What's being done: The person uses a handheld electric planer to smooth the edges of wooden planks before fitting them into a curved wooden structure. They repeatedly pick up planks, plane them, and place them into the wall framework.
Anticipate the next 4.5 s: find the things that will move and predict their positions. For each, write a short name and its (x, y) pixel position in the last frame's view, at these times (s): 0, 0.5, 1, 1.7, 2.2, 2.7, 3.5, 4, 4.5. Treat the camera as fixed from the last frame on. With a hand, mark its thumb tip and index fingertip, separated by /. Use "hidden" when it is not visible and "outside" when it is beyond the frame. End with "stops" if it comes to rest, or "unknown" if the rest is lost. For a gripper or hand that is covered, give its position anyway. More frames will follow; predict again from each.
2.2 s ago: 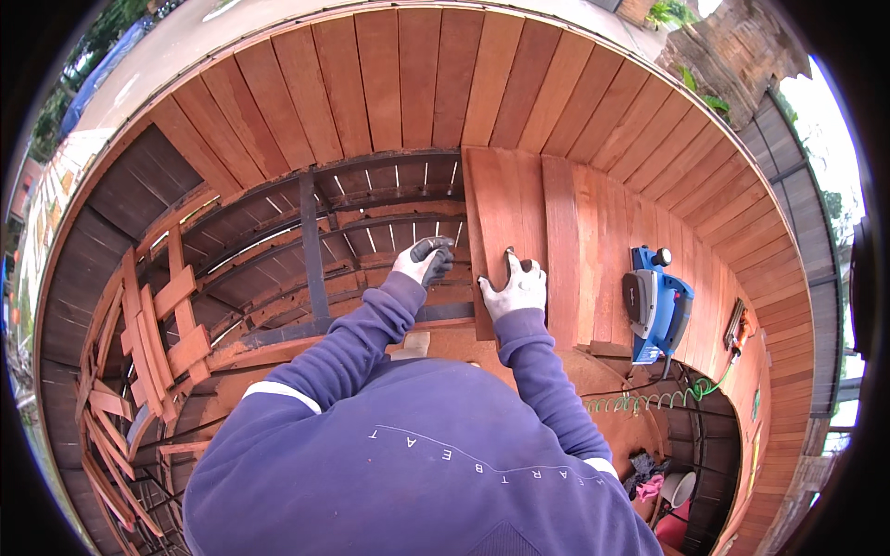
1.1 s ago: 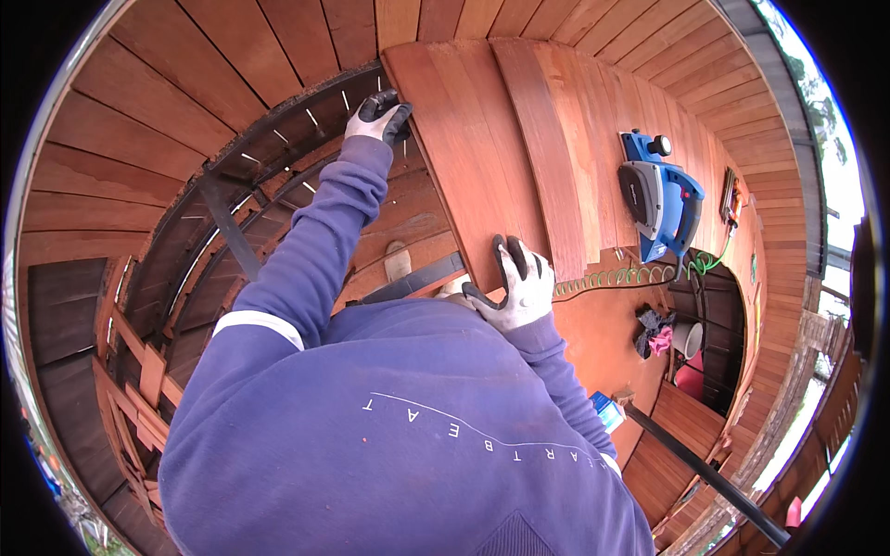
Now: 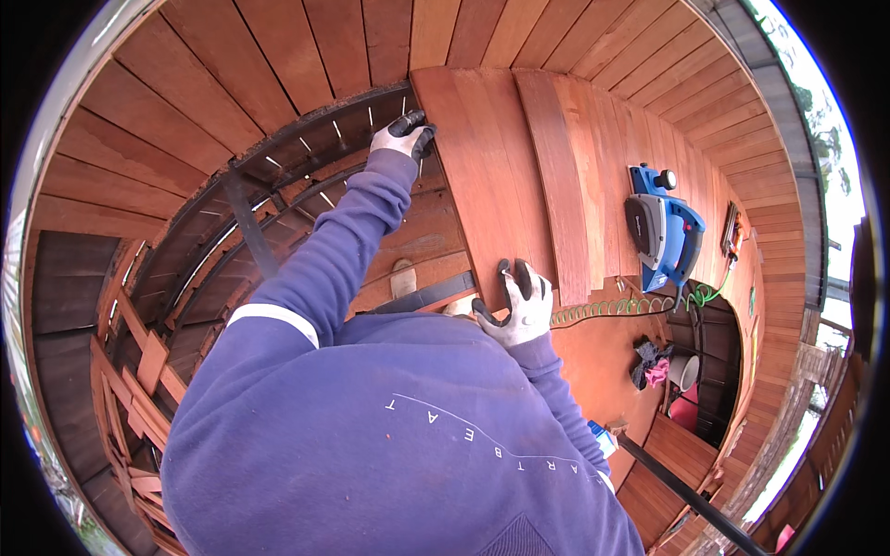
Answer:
left hand: (428, 125)/(427, 116) (402, 106)/(409, 109) (434, 109)/(414, 102) (426, 110)/(403, 102) (393, 85)/(361, 71) (682, 300)/(691, 272) (646, 358)/(653, 352) (639, 323)/(641, 314) (642, 331)/(643, 322)
right hand: (482, 305)/(506, 264) (481, 307)/(507, 263) (482, 305)/(505, 267) (474, 312)/(505, 265) (533, 366)/(554, 346) (545, 418)/(553, 411) (591, 408)/(586, 410) (723, 346)/(737, 341) (733, 332)/(733, 329)

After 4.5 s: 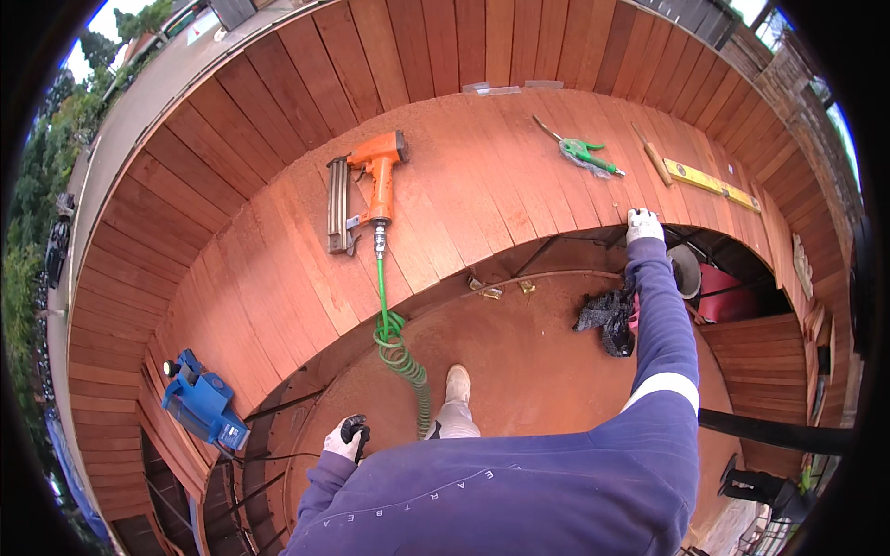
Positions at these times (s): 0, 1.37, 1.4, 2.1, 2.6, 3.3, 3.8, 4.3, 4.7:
reddish-brown wooden plank: (167, 456) (167, 456) (167, 456) (185, 432) (180, 435) (175, 439) (177, 440) (184, 440) (185, 440)
thin black marking pen: hidden (280, 484) (276, 482) (209, 426) (206, 360) (219, 359) (215, 361) (205, 390) (228, 413)
left hand: (360, 435)/(362, 421) (230, 544)/(229, 538) (227, 542)/(226, 536) (170, 468)/(168, 467) (156, 414)/(155, 407) (162, 413)/(159, 405) (160, 411)/(159, 404) (159, 428)/(160, 422) (174, 453)/(178, 451)
right hand: (633, 220)/(632, 214) (189, 501)/(180, 498) (185, 494)/(175, 491) (163, 421)/(153, 408) (165, 424)/(154, 412) stops

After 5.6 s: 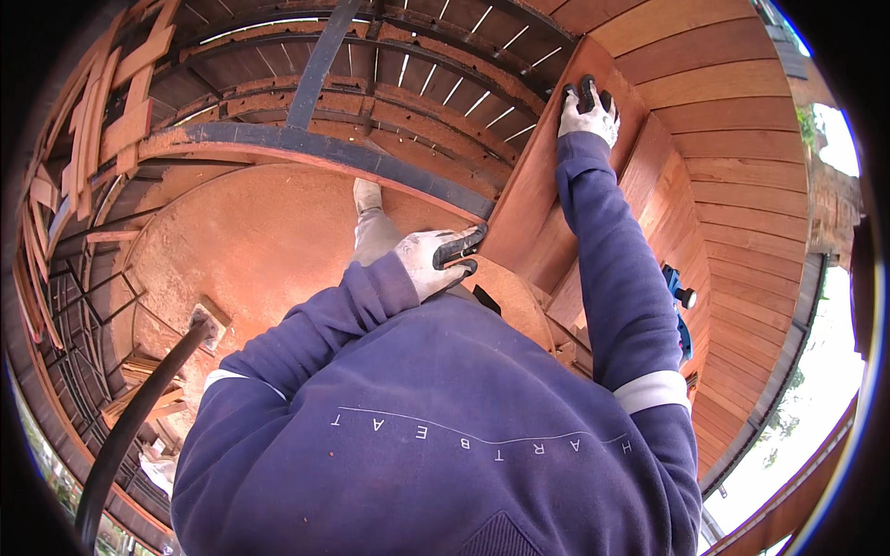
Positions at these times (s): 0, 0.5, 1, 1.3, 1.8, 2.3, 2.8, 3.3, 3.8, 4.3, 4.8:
thin black marking pen: (460, 236) (450, 214) (538, 47) (555, 44) (556, 47) (555, 71) (542, 96) (542, 82) (530, 116) (512, 166) (495, 203)
left hand: (467, 268)/(474, 233) (445, 226)/(459, 230) (526, 58)/(534, 48) (547, 34)/(550, 28) (553, 47)/(557, 40) (545, 71)/(554, 56) (535, 98)/(545, 82) (542, 86)/(547, 75) (524, 126)/(536, 112) (504, 171)/(519, 156) (488, 198)/(508, 181)

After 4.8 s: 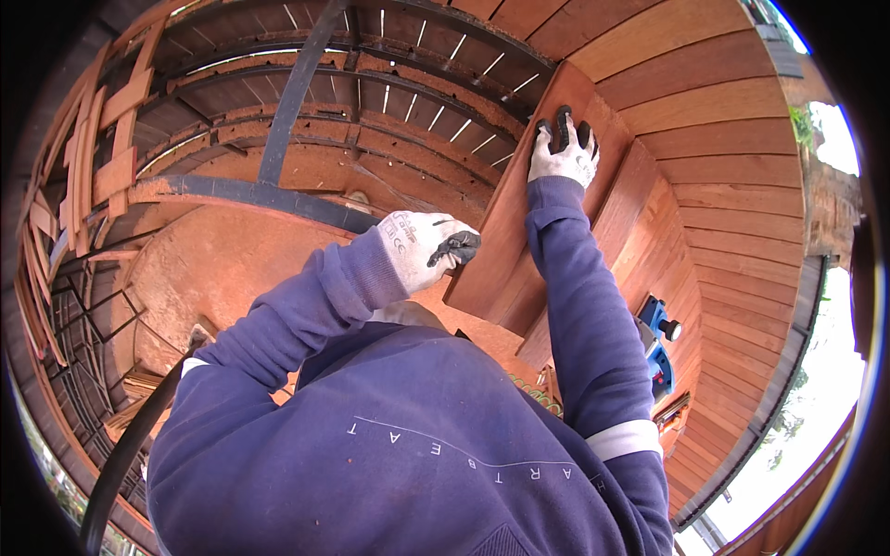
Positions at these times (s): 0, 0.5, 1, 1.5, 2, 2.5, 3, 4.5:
reddish-brown wooden plank: (515, 190) (511, 190) (510, 189) (512, 189) (518, 188) (523, 183) (623, 294) (612, 298)
reddish-brown wooden plank: hidden hidden hidden hidden hidden (512, 184) (512, 184) (464, 172)
thin black marking pen: (459, 256) (477, 217) (464, 245) (477, 212) (534, 78) (420, 117) (371, 99) (676, 359)
left hand: (453, 250)/(473, 232) (476, 218)/(488, 201) (463, 244)/(480, 228) (488, 207)/(498, 192) (541, 67)/(544, 56) (419, 106)/(434, 99) (378, 74)/(383, 73) (410, 267)/(412, 258)
right hand: (542, 126)/(566, 112) (542, 126)/(564, 112) (541, 126)/(564, 112) (540, 127)/(564, 113) (537, 136)/(561, 116) (527, 143)/(574, 128) (629, 267)/(658, 260) (684, 393)/(699, 388)

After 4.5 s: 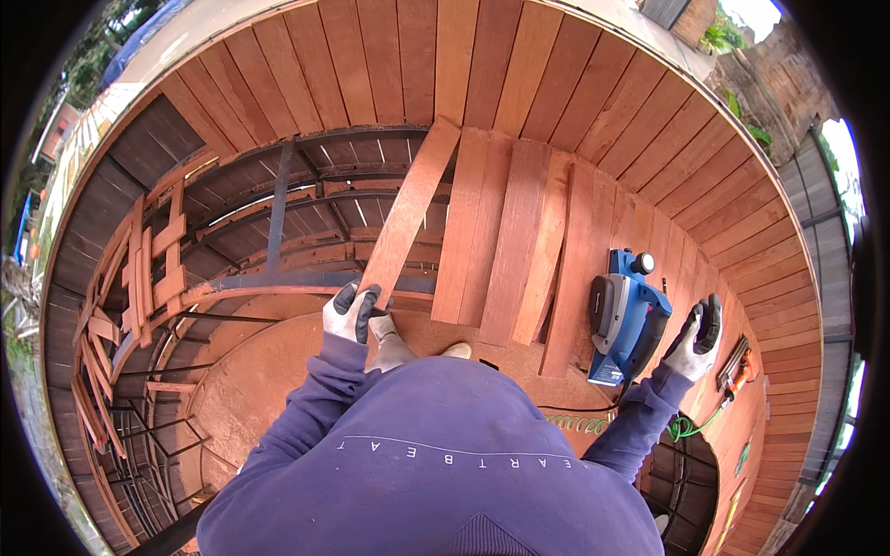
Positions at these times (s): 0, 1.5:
reddish-brown wooden plank: (403, 229) (441, 217)
left hand: (369, 293)/(372, 289) (424, 221)/(432, 224)
right hand: (695, 312)/(710, 297) (650, 298)/(671, 283)

